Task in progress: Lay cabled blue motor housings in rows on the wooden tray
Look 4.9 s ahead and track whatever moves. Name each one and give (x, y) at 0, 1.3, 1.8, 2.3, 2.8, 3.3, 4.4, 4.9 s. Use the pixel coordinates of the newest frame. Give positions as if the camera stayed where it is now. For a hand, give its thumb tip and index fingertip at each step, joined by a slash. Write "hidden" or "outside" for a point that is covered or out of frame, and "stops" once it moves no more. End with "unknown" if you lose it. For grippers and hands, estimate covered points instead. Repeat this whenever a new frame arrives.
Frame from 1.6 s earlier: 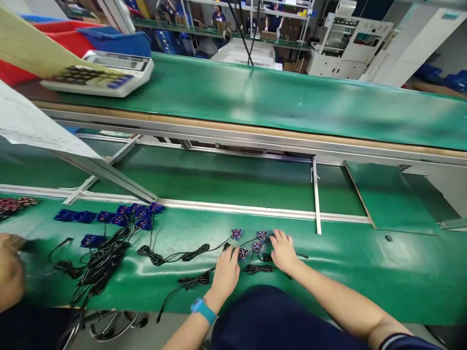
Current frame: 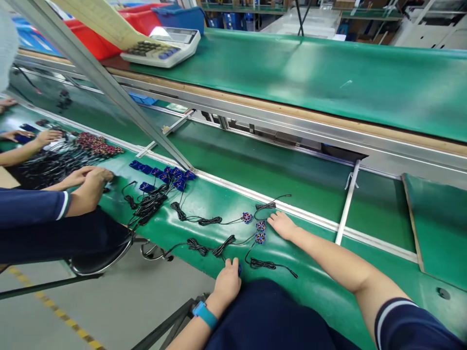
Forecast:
bunch of blue cabled motor housings: (238, 269) (248, 269) (254, 272) (259, 275) (249, 282) (242, 290) outside hidden
bunch of blue cabled motor housings: (273, 222) (275, 222) (275, 222) (261, 224) (273, 238) (272, 238) (256, 272) outside
left hand: (232, 279)/(236, 261) (250, 269)/(248, 262) (247, 277)/(255, 263) (257, 284)/(262, 261) (244, 291)/(254, 269) (237, 302)/(248, 285) unknown
right hand: (274, 223)/(271, 224) (301, 260)/(300, 255) (264, 281)/(267, 274) (268, 229)/(256, 222) (287, 253)/(274, 235) (279, 237)/(263, 234) (243, 277)/(252, 263) unknown

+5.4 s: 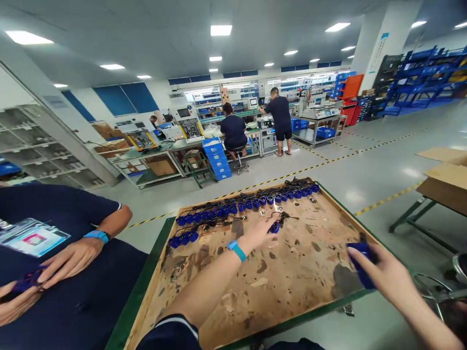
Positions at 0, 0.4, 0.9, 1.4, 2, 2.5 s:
bunch of blue cabled motor housings: (274, 227) (215, 235) (208, 234) stops
bunch of blue cabled motor housings: (363, 262) (234, 239) (215, 235) (224, 238) (222, 228) (222, 228)
left hand: (276, 236)/(275, 218) (215, 240)/(215, 230) (200, 246)/(207, 229) (204, 240)/(207, 227) (223, 238)/(218, 226) (228, 235)/(216, 224)
right hand: (352, 249)/(361, 250) (232, 243)/(240, 238) (217, 241)/(223, 233) (227, 246)/(228, 239) (247, 232)/(246, 224) (237, 228)/(238, 219)

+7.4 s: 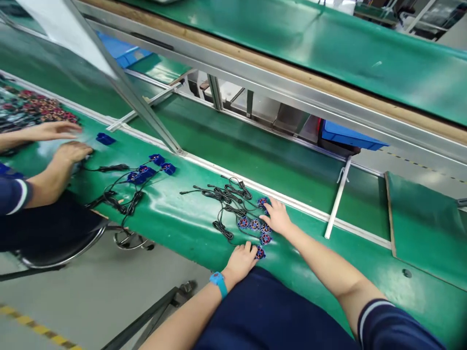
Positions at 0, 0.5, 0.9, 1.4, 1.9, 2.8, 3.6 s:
bunch of blue cabled motor housings: (260, 253) (225, 251) (225, 238) (225, 225) (227, 231) (241, 225) (234, 245)
bunch of blue cabled motor housings: (264, 204) (265, 205) (284, 212) (272, 217) (282, 229) (279, 232) (278, 226)
left hand: (255, 261)/(254, 250) (224, 256)/(223, 239) (228, 249)/(225, 243) (239, 237)/(230, 219) (234, 235)/(231, 227) (245, 229)/(239, 219) (236, 250)/(230, 238)
right hand: (262, 217)/(264, 206) (264, 210)/(266, 208) (283, 213)/(285, 216) (279, 220)/(268, 212) (280, 238)/(281, 224) (280, 241)/(276, 223) (277, 232)/(275, 218)

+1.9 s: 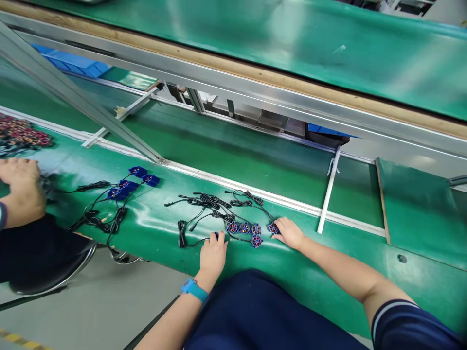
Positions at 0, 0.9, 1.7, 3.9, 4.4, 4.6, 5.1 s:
bunch of blue cabled motor housings: (217, 237) (231, 229) (225, 250) hidden hidden hidden hidden
left hand: (224, 240)/(220, 233) (235, 233)/(229, 223) (227, 255)/(221, 243) unknown

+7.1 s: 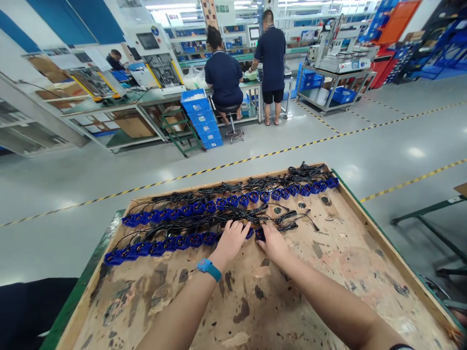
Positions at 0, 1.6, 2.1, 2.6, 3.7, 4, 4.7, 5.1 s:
bunch of blue cabled motor housings: (247, 232) (236, 234) hidden hidden hidden hidden hidden hidden
left hand: (243, 236)/(249, 224) (235, 241)/(226, 224) unknown
right hand: (259, 241)/(259, 226) (275, 272)/(275, 252) unknown

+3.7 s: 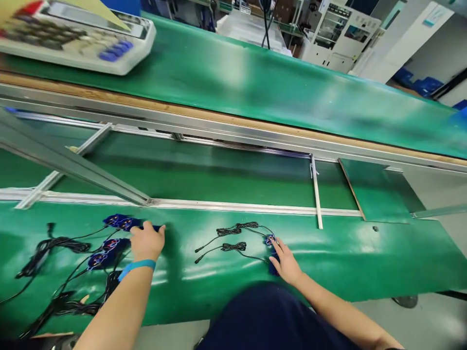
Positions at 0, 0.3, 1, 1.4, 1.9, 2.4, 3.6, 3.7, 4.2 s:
bunch of blue cabled motor housings: (156, 229) (180, 253) (273, 268) (274, 268) (269, 274) (266, 289) hidden hidden hidden
bunch of blue cabled motor housings: (271, 241) (286, 244) (275, 242) (273, 240) (272, 242) (269, 256) hidden hidden hidden
left hand: (162, 225)/(148, 225) (183, 250)/(172, 245) (276, 286)/(267, 259) (275, 278)/(268, 253) (277, 279)/(267, 262) (278, 296)/(261, 281) unknown
right hand: (272, 257)/(271, 241) (286, 248)/(282, 231) (277, 245)/(269, 233) (274, 247)/(268, 234) (274, 243)/(264, 234) (267, 254)/(266, 242) unknown

